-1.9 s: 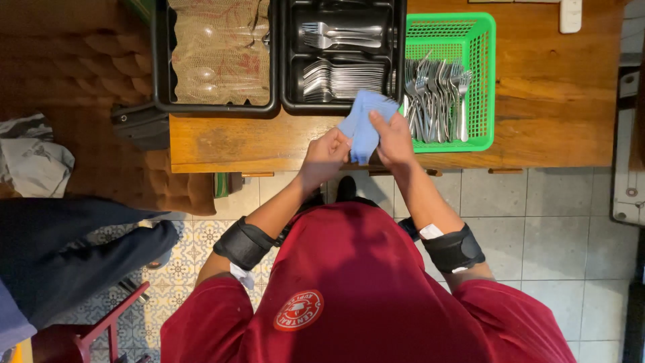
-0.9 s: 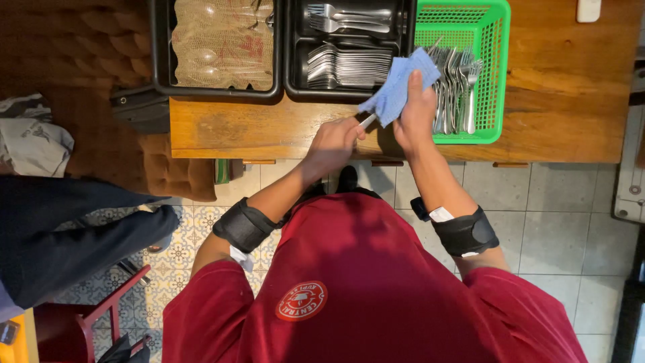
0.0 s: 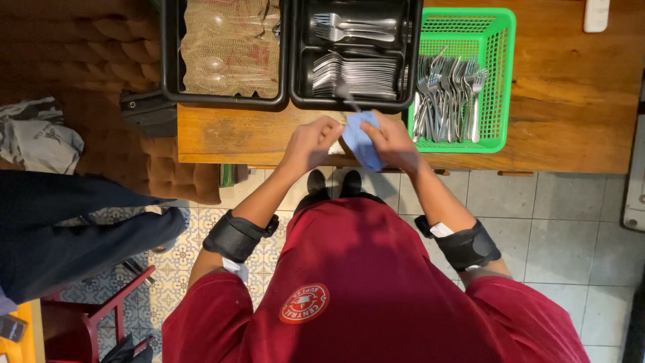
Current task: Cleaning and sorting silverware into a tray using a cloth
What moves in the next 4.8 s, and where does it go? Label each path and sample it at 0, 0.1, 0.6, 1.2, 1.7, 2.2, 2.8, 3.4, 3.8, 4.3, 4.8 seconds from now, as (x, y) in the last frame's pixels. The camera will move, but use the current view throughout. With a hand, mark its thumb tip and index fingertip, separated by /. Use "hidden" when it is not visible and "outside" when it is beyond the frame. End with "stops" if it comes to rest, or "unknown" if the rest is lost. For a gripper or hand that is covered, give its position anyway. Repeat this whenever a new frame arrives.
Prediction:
blue cloth: (362, 139) (368, 149) (383, 121) (380, 45) (400, 36) (318, 128) (293, 136) (299, 137) (301, 140) stops
silver fork: (356, 110) (347, 125) (345, 102) (348, 19) (344, 10) (344, 10) hidden hidden hidden hidden hidden
left hand: (342, 129)/(335, 128) (334, 123)/(326, 120) (316, 110)/(320, 109) (290, 135)/(294, 131) (299, 129)/(300, 123) (322, 132)/(323, 120) (295, 139)/(283, 124) (301, 141)/(291, 132) (302, 145)/(292, 130) stops
right hand: (367, 122)/(363, 117) (364, 135)/(360, 128) (381, 109)/(381, 102) (379, 20)/(385, 22) (399, 5)/(411, 7) (307, 99)/(320, 106) (400, 21)/(402, 22) (373, 23)/(369, 26) (371, 30)/(368, 27) (372, 23)/(370, 15) (361, 39)/(364, 14)

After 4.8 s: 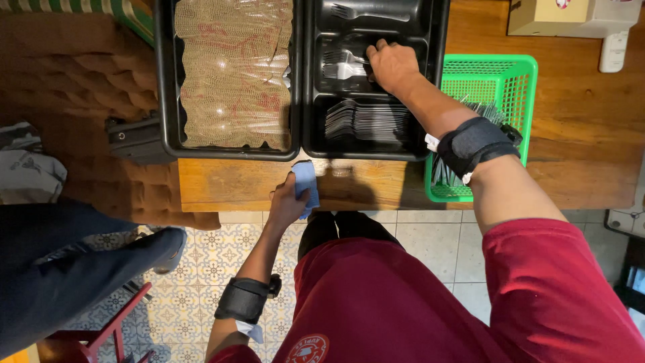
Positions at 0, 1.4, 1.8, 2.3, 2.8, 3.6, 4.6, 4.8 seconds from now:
right hand: (371, 80)/(375, 54) (369, 76)/(368, 63) (368, 78)/(371, 61) (365, 74)/(369, 62) (380, 68)/(376, 62) (380, 65)/(377, 61) (384, 68)/(385, 68) (368, 77)/(373, 65)

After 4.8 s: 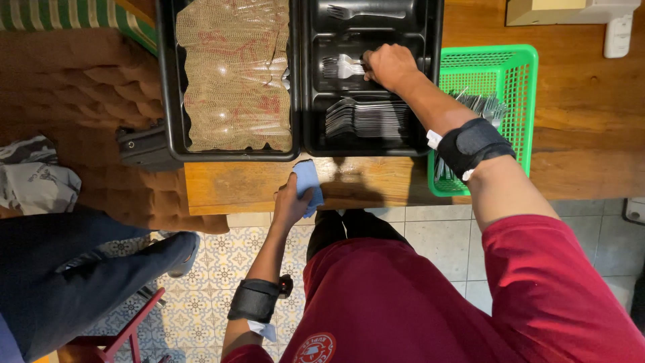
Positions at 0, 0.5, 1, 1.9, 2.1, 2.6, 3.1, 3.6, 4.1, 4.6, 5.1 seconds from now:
blue cloth: (309, 186) (307, 184) (307, 184) (314, 186) (349, 191) (454, 193) (487, 203) (482, 200) (495, 202) (521, 199) (432, 180)
silver fork: hidden hidden hidden hidden hidden hidden hidden hidden hidden (461, 144) (439, 171)
left hand: (312, 191)/(296, 173) (312, 189)/(295, 172) (311, 189)/(294, 172) (318, 190)/(305, 175) (356, 198)/(346, 176) (462, 197)/(456, 173) (486, 215)/(496, 195) (451, 126)/(445, 108) (448, 110)/(446, 92) (466, 108)/(464, 103) (445, 156)/(435, 154)
right hand: (366, 75)/(370, 64) (397, 64)/(396, 57) (353, 70)/(338, 63) (388, 73)/(382, 45) (456, 88)/(464, 74) (462, 185)/(455, 179) (477, 195)/(467, 183) (501, 207)/(494, 194) (527, 203)/(508, 189) (567, 207)/(536, 179) (440, 166)/(438, 161)

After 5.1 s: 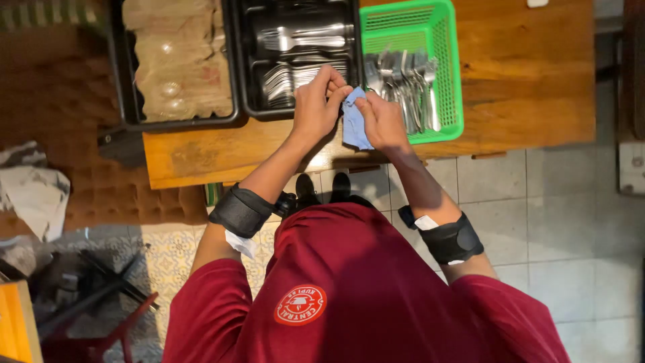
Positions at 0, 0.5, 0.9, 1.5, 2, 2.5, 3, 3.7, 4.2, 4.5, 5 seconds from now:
blue cloth: (356, 120) (331, 141) (340, 144) (335, 129) (321, 117) (335, 113) (368, 103) (346, 129) (360, 102) (392, 110) (413, 118)
silver fork: (355, 107) (316, 116) (305, 111) (283, 109) (315, 119) (325, 127) (300, 122) (318, 111) (323, 79) (307, 34) (312, 31)
left hand: (349, 86)/(339, 85) (281, 92)/(270, 92) (258, 82)/(250, 83) (283, 110)/(288, 116) (307, 132)/(309, 131) (314, 144)/(317, 146) (301, 134)/(311, 134) (283, 106)/(278, 97) (277, 56)/(276, 52) (262, 33)/(258, 35) (278, 43)/(278, 37)
right hand: (357, 103)/(360, 102) (327, 126)/(337, 129) (336, 131)/(340, 130) (351, 112)/(336, 108) (336, 106)/(328, 89) (341, 101)/(342, 90) (381, 85)/(377, 79) (345, 122)/(346, 112) (360, 97)/(363, 89) (395, 99)/(402, 93) (418, 106)/(422, 102)

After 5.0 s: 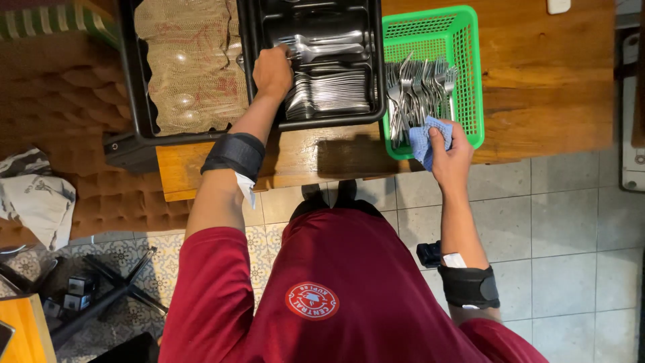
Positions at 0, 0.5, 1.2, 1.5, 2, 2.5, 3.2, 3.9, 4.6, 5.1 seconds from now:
blue cloth: (427, 140) (438, 144) (414, 135) (416, 137) (417, 137) (417, 138) (416, 129) (410, 130) (345, 158) (355, 152)
silver fork: hidden hidden hidden hidden hidden hidden hidden (414, 92) (323, 143) (324, 146)
left hand: (288, 60)/(287, 54) (298, 53)/(286, 53) (284, 71)/(277, 63) (284, 59)/(284, 52) (281, 61)/(286, 54) (276, 62)/(282, 45) (308, 98)/(306, 93) (311, 138)/(311, 136) (331, 141)/(327, 137) (331, 149)/(326, 142)
right hand: (432, 129)/(436, 124) (447, 129)/(448, 126) (415, 126)/(428, 119) (417, 128)/(430, 120) (416, 128)/(429, 120) (417, 128)/(428, 122) (418, 110)/(425, 107) (407, 107)/(422, 106) (333, 149)/(345, 141) (362, 153)/(370, 138)

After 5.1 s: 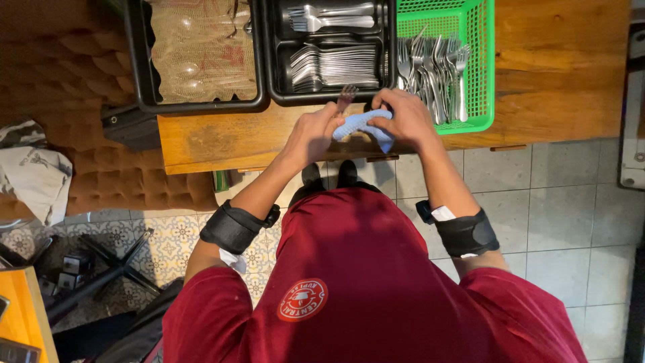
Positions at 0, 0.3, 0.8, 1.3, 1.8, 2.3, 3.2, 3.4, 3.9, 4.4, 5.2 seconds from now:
blue cloth: (364, 127) (361, 117) (369, 96) (355, 101) (360, 94) (370, 86) (360, 132) (395, 104) (428, 125) (441, 120) (453, 116)
silver fork: (335, 116) (328, 113) (340, 111) (359, 108) (356, 112) (360, 105) (354, 120) (347, 83) (337, 22) (342, 23) (342, 23)
left hand: (342, 119)/(336, 113) (335, 115)/(329, 114) (338, 111)/(347, 114) (348, 125)/(354, 131) (345, 125)/(348, 134) (346, 120)/(346, 131) (327, 106)/(326, 95) (305, 76)/(306, 72) (293, 30)/(289, 23) (292, 18)/(288, 21) (315, 126)/(317, 124)
right hand: (370, 128)/(379, 113) (383, 119)/(392, 112) (385, 92)/(375, 84) (368, 90)/(364, 86) (375, 82)/(371, 78) (390, 71)/(383, 67) (357, 130)/(360, 125) (396, 100)/(404, 98) (434, 116)/(439, 116) (448, 114)/(451, 110) (454, 93)/(467, 92)

